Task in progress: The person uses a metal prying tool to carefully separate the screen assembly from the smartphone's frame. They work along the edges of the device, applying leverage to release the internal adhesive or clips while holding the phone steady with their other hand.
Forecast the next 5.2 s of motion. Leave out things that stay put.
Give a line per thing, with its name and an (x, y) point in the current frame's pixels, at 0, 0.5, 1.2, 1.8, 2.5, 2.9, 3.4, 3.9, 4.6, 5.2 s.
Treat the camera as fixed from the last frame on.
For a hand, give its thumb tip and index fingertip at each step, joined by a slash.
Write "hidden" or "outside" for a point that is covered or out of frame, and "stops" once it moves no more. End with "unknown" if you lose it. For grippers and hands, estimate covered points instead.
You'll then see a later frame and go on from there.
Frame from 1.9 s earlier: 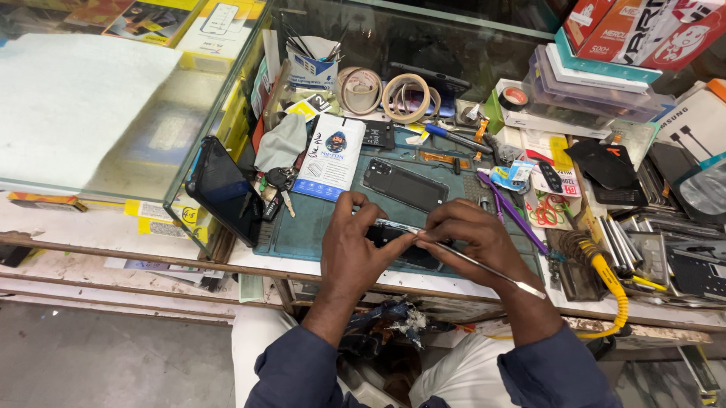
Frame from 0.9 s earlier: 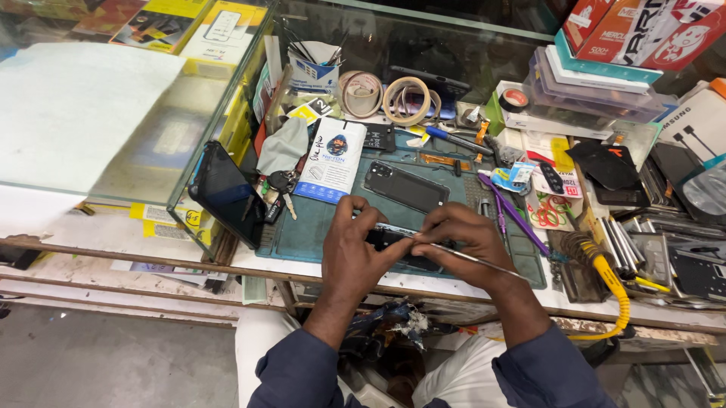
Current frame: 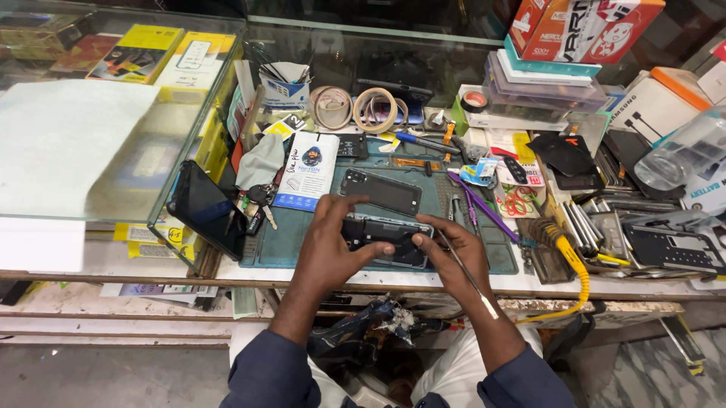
opened smartphone with exposed internals: (386, 239) (390, 246) (390, 248) (394, 262) (329, 241) (315, 248) (350, 251) (363, 243) (368, 239) (367, 238)
thin metal prying tool: (464, 270) (472, 288) (468, 277) (466, 268) (384, 261) (380, 268) (411, 266) (429, 260) (468, 253) (439, 233)
left hand: (392, 251)/(366, 197) (384, 266)/(352, 215) (386, 276)/(363, 230) (394, 277)/(374, 228) (331, 263)/(311, 215) (323, 267)/(295, 225) (348, 270)/(332, 226) (365, 256)/(346, 211) (378, 240)/(348, 220) (377, 241)/(346, 220)
right hand: (416, 240)/(417, 218) (421, 251)/(425, 234) (429, 238)/(424, 225) (433, 245)/(429, 240) (362, 237)/(365, 228) (351, 240)/(352, 229) (386, 251)/(389, 238) (401, 239)/(403, 224) (423, 225)/(419, 215) (398, 231)/(395, 219)

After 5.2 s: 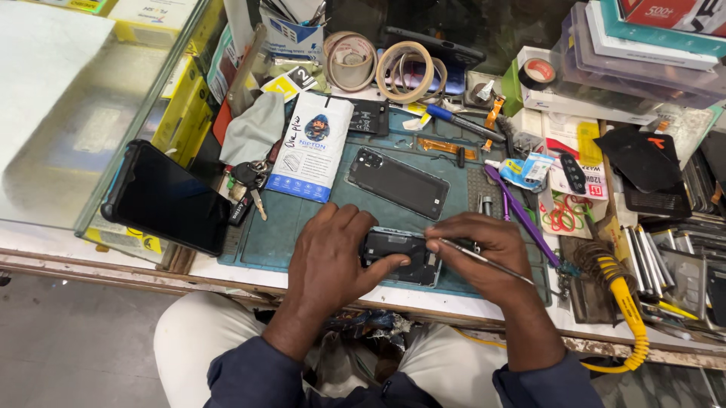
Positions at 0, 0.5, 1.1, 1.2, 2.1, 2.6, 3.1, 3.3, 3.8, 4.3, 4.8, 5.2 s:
thin metal prying tool: (488, 262) (487, 271) (481, 269) (480, 268) (465, 262) (464, 270) (463, 313) (484, 292) (461, 292) (465, 287) (459, 282) (462, 267)
left hand: (404, 262)/(368, 228) (401, 252)/(367, 233) (400, 247)/(365, 238) (399, 248)/(365, 238) (398, 252)/(366, 240) (396, 251)/(367, 236) (396, 249)/(366, 238) (397, 253)/(365, 239) (394, 256)/(365, 235) (391, 255)/(366, 238) (391, 255)/(368, 238) (396, 259)/(366, 238)
right hand: (433, 247)/(431, 232) (431, 261)/(426, 250) (425, 262)/(422, 250) (423, 261)/(420, 252) (413, 257)/(409, 246) (415, 255)/(414, 243) (410, 292)/(413, 288) (426, 268)/(429, 259) (408, 266)/(407, 251) (413, 271)/(406, 257) (403, 268)/(401, 255) (412, 251)/(407, 234)

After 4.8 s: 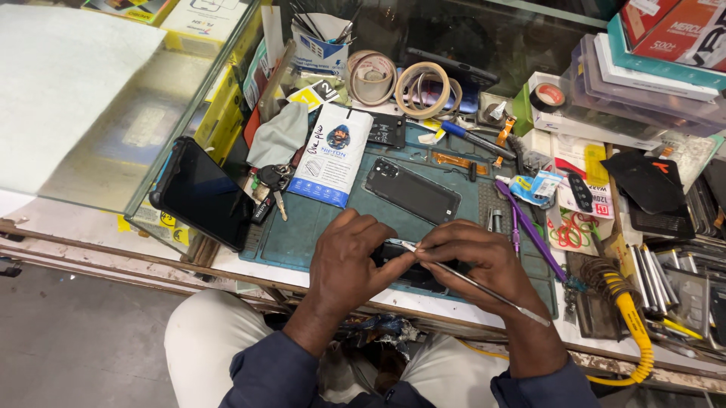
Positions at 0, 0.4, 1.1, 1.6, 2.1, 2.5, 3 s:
thin metal prying tool: (476, 284) (479, 271) (432, 271) (516, 318) (515, 281) (510, 265) (514, 268)
right hand: (423, 270)/(422, 257) (431, 254)/(427, 239) (401, 240)/(410, 235) (463, 286)/(456, 287) (468, 268)/(466, 247) (455, 262)/(455, 248) (452, 263)/(457, 256)

